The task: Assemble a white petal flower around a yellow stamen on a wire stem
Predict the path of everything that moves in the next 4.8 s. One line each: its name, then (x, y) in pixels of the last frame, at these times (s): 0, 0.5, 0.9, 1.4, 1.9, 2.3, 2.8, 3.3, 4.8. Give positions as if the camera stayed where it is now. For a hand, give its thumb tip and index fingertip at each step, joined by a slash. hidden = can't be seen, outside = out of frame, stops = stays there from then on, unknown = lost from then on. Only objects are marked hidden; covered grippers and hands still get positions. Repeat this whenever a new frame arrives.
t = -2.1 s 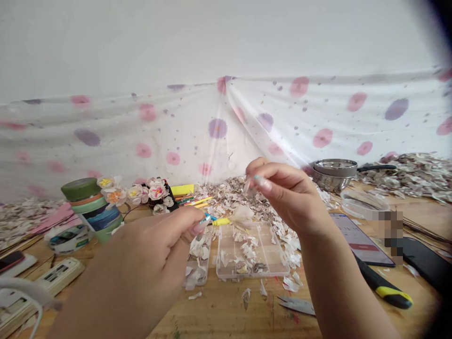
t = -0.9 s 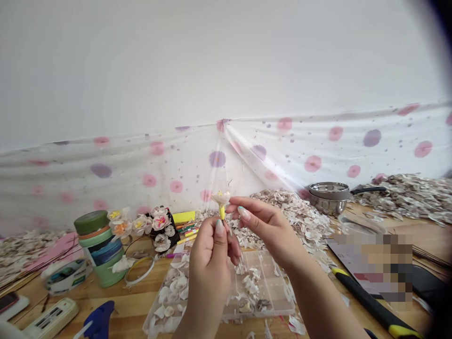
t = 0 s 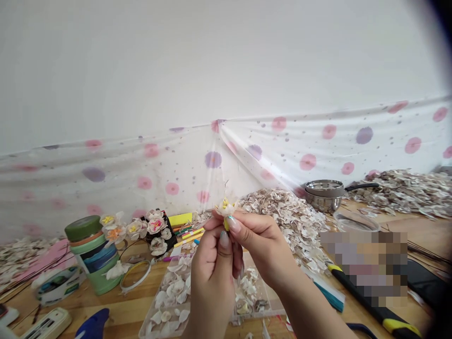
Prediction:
white flower with yellow stamen on wire stem: (227, 214) (224, 213) (225, 218) (227, 222) (226, 223) (218, 214) (233, 218) stops
left hand: (231, 227)/(241, 234) (229, 225)/(237, 236) (227, 229)/(231, 232) (230, 235)/(228, 227) (224, 239)/(223, 234) (223, 229)/(228, 244) (232, 233)/(233, 245) (230, 237)/(234, 250) (240, 236)/(242, 249)
right hand: (227, 223)/(211, 224) (228, 219)/(208, 233) (230, 228)/(207, 239) (224, 234)/(201, 234) (233, 245)/(203, 233) (249, 222)/(249, 192) (241, 226)/(249, 212) (241, 225)/(251, 221) (246, 213)/(257, 211)

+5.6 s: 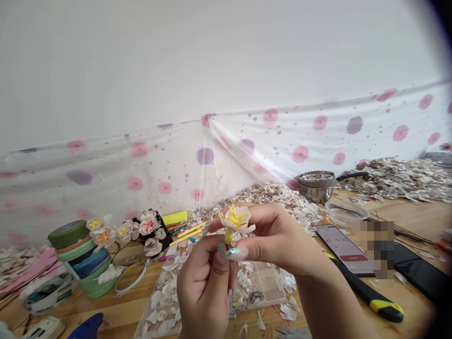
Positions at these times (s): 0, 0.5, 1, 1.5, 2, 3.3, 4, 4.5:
white flower with yellow stamen on wire stem: (232, 225) (241, 255) (231, 253) (232, 254) (228, 260) (240, 229) (238, 228) (233, 232)
left hand: (227, 242)/(234, 251) (229, 266)/(238, 274) (230, 264)/(232, 276) (221, 262)/(231, 263) (221, 256)/(229, 242) (215, 232)/(232, 230) (217, 233)/(229, 240) (227, 237)/(234, 249)
right hand: (229, 258)/(220, 243) (225, 289)/(213, 267) (222, 282)/(213, 288) (219, 285)/(207, 266) (214, 296)/(199, 283) (225, 242)/(213, 235) (234, 236)/(220, 226) (235, 248)/(227, 229)

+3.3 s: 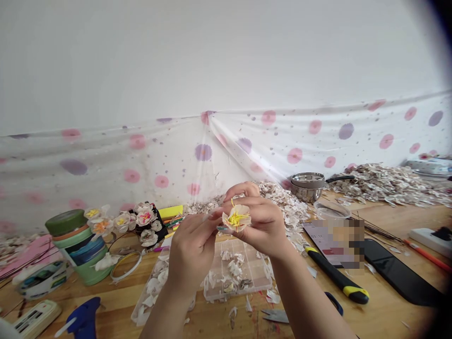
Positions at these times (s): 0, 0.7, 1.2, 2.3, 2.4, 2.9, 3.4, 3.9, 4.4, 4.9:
white flower with yellow stamen on wire stem: (236, 219) (234, 219) (229, 222) (215, 223) (215, 223) (217, 226) (204, 227) (205, 232) (214, 220) (217, 221)
left hand: (213, 222)/(228, 221) (215, 224)/(225, 230) (223, 228)/(229, 238) (239, 232)/(243, 246) (239, 232)/(242, 244) (240, 228)/(240, 237) (233, 226)/(234, 229) (223, 223)/(227, 228) (209, 221)/(217, 221) (210, 221)/(216, 230)
right hand: (223, 229)/(213, 223) (231, 224)/(219, 215) (232, 233)/(225, 218) (224, 234)/(226, 217) (224, 235)/(226, 216) (228, 228)/(229, 216) (238, 208)/(232, 209) (245, 190)/(242, 188) (237, 212)/(237, 199) (231, 224)/(228, 206)

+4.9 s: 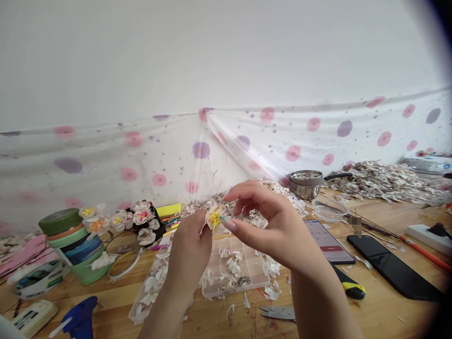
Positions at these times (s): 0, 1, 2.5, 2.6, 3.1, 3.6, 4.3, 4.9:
white flower with yellow stamen on wire stem: (215, 218) (213, 216) (214, 220) (215, 220) (215, 221) (205, 216) (210, 223) (214, 228)
left hand: (207, 219)/(213, 228) (209, 218)/(215, 222) (206, 220)/(208, 233) (205, 221)/(210, 231) (202, 223)/(211, 226) (205, 217)/(210, 223) (204, 224)/(211, 227) (201, 222)/(211, 218)
right hand: (227, 222)/(224, 204) (229, 222)/(224, 223) (231, 231)/(229, 238) (232, 233)/(228, 239) (232, 241)/(226, 249) (239, 257)/(235, 256) (231, 235)/(226, 247) (226, 254)/(222, 271)

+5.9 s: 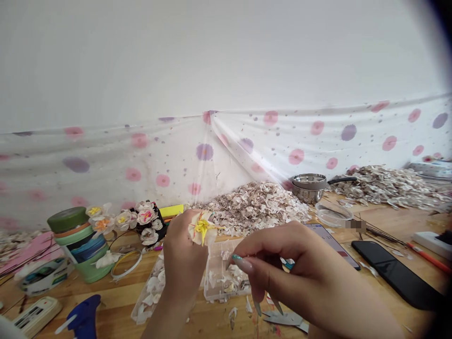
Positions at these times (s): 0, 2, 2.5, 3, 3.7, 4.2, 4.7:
white flower with yellow stamen on wire stem: hidden hidden hidden (134, 178) (168, 179) (171, 180) (173, 180)
blue hot glue gun: (85, 315) (85, 315) (76, 323) (118, 295) (223, 228) stops
right hand: (237, 264)/(234, 282) (133, 317)/(126, 302) outside/(74, 319) unknown

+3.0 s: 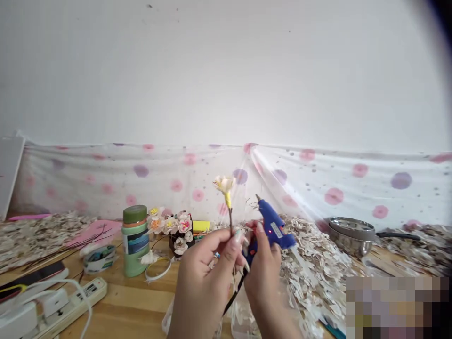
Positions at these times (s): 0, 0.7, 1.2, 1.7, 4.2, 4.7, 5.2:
white flower with yellow stamen on wire stem: (227, 196) (237, 199) (240, 201) (241, 201) (270, 207) (223, 196) (228, 201)
blue hot glue gun: (173, 293) (294, 252) (292, 252) (294, 251) hidden hidden hidden
left hand: (241, 234)/(241, 255) (250, 232)/(245, 239) (253, 234)/(250, 241) (253, 233)/(249, 238) (262, 247)/(258, 273) (222, 228)/(218, 250) (225, 231)/(221, 256)

